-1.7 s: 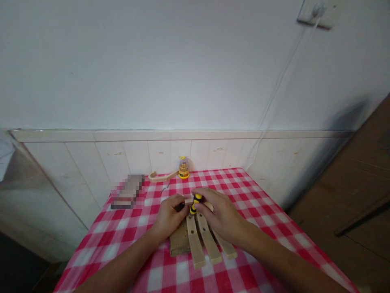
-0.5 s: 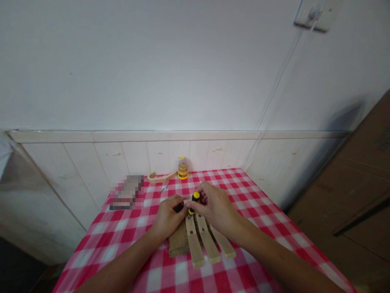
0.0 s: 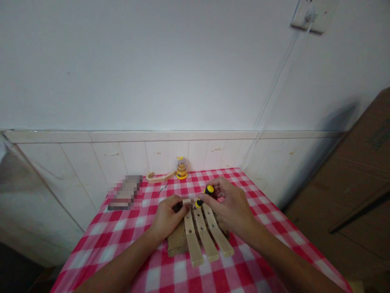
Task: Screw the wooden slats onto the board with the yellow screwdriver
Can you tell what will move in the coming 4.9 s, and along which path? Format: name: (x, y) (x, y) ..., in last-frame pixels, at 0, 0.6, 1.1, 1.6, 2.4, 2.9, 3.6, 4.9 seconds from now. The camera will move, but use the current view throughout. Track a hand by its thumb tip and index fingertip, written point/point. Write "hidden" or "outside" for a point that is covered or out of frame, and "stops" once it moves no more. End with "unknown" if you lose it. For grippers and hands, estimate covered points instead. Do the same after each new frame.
yellow and black screwdriver: (204, 198) (250, 234) (242, 242) (224, 189) (226, 195) (228, 200) (228, 200) (218, 194)
cardboard board with three wooden slats: (195, 231) (197, 227) (199, 229) (199, 232) (194, 214) (192, 202) (192, 205) (179, 184)
left hand: (188, 203)/(190, 204) (187, 202)/(189, 203) (191, 207)/(191, 208) (193, 209)/(190, 202) (189, 197)/(192, 200) (186, 190)/(194, 194) (186, 192)/(192, 208) (183, 200)/(176, 185)
right hand: (201, 193)/(206, 191) (247, 207)/(244, 206) (232, 214)/(235, 224) (224, 189)/(228, 190) (218, 186)/(217, 187) (209, 186)/(206, 176) (210, 185)/(200, 183) (219, 194)/(216, 196)

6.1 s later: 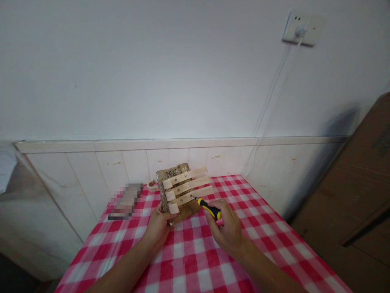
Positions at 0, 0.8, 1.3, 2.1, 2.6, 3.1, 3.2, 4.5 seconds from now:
yellow and black screwdriver: (208, 208) (206, 207) (206, 207) (223, 198) (216, 201) (214, 202) (214, 202) (207, 206)
left hand: (182, 210)/(178, 194) (184, 214)/(182, 196) (182, 214)/(181, 198) (173, 203)/(174, 190) (171, 203)/(174, 191) (170, 203)/(174, 193) (170, 203)/(174, 193) (181, 208)/(173, 192)
right hand: (208, 210)/(207, 205) (208, 209)/(203, 204) (205, 208)/(204, 203) (219, 192)/(222, 197) (213, 198)/(215, 200) (211, 199)/(214, 200) (211, 199)/(214, 200) (209, 207)/(206, 204)

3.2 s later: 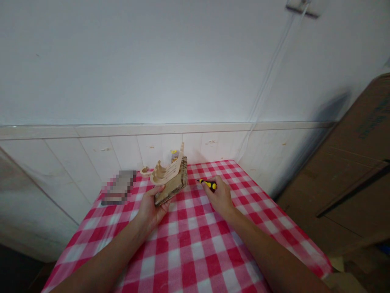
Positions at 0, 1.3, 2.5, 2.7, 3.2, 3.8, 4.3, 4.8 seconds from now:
yellow and black screwdriver: (207, 184) (200, 187) (201, 187) (201, 187) (214, 180) (203, 188) stops
cardboard board with three wooden slats: (171, 181) (174, 175) (173, 173) (172, 173) (169, 175) (172, 180) (172, 182) (177, 182)
left hand: (164, 187)/(168, 177) (175, 191)/(166, 176) (177, 190)/(166, 175) (178, 190)/(166, 175) (166, 185)/(162, 175) (167, 188)/(171, 177) (166, 187)/(170, 177) (171, 188)/(173, 177)
right hand: (204, 182)/(207, 183) (203, 188)/(199, 186) (199, 187)/(200, 187) (199, 187)/(200, 187) (213, 178)/(214, 178) (203, 190)/(205, 188) (201, 190)/(204, 189) (199, 190)/(203, 190)

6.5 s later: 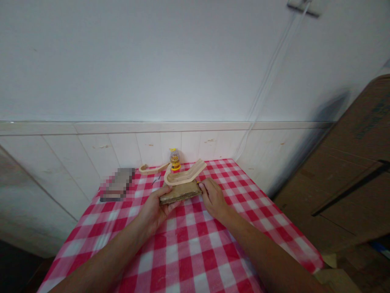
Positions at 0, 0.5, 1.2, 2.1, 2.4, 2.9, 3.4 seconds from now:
cardboard board with three wooden slats: (182, 186) (179, 185) (175, 175) (176, 173) (180, 173) (180, 210) (184, 208)
left hand: (172, 187)/(174, 180) (169, 183)/(175, 180) (169, 189)/(165, 169) (170, 190)/(165, 166) (171, 186)/(172, 167) (165, 213)/(178, 202) (159, 198)/(166, 193)
right hand: (202, 184)/(200, 191) (202, 184)/(201, 192) (205, 179)/(202, 185) (203, 184)/(203, 184) (205, 187)/(204, 188) (212, 182)/(213, 184) (212, 183)/(212, 185)

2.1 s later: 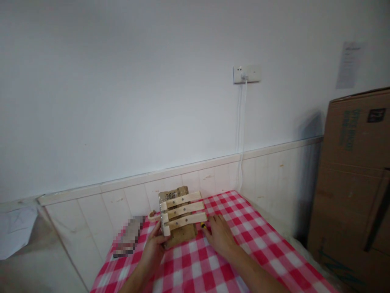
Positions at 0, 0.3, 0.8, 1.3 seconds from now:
cardboard board with three wooden slats: (178, 216) (180, 217) (184, 260) (189, 257)
left hand: (172, 236)/(167, 211) (172, 232)/(173, 212) (169, 263)/(181, 250) (164, 247)/(171, 240)
right hand: (206, 224)/(206, 224) (208, 228)/(208, 230) (215, 221)/(217, 223) (215, 222)/(216, 225)

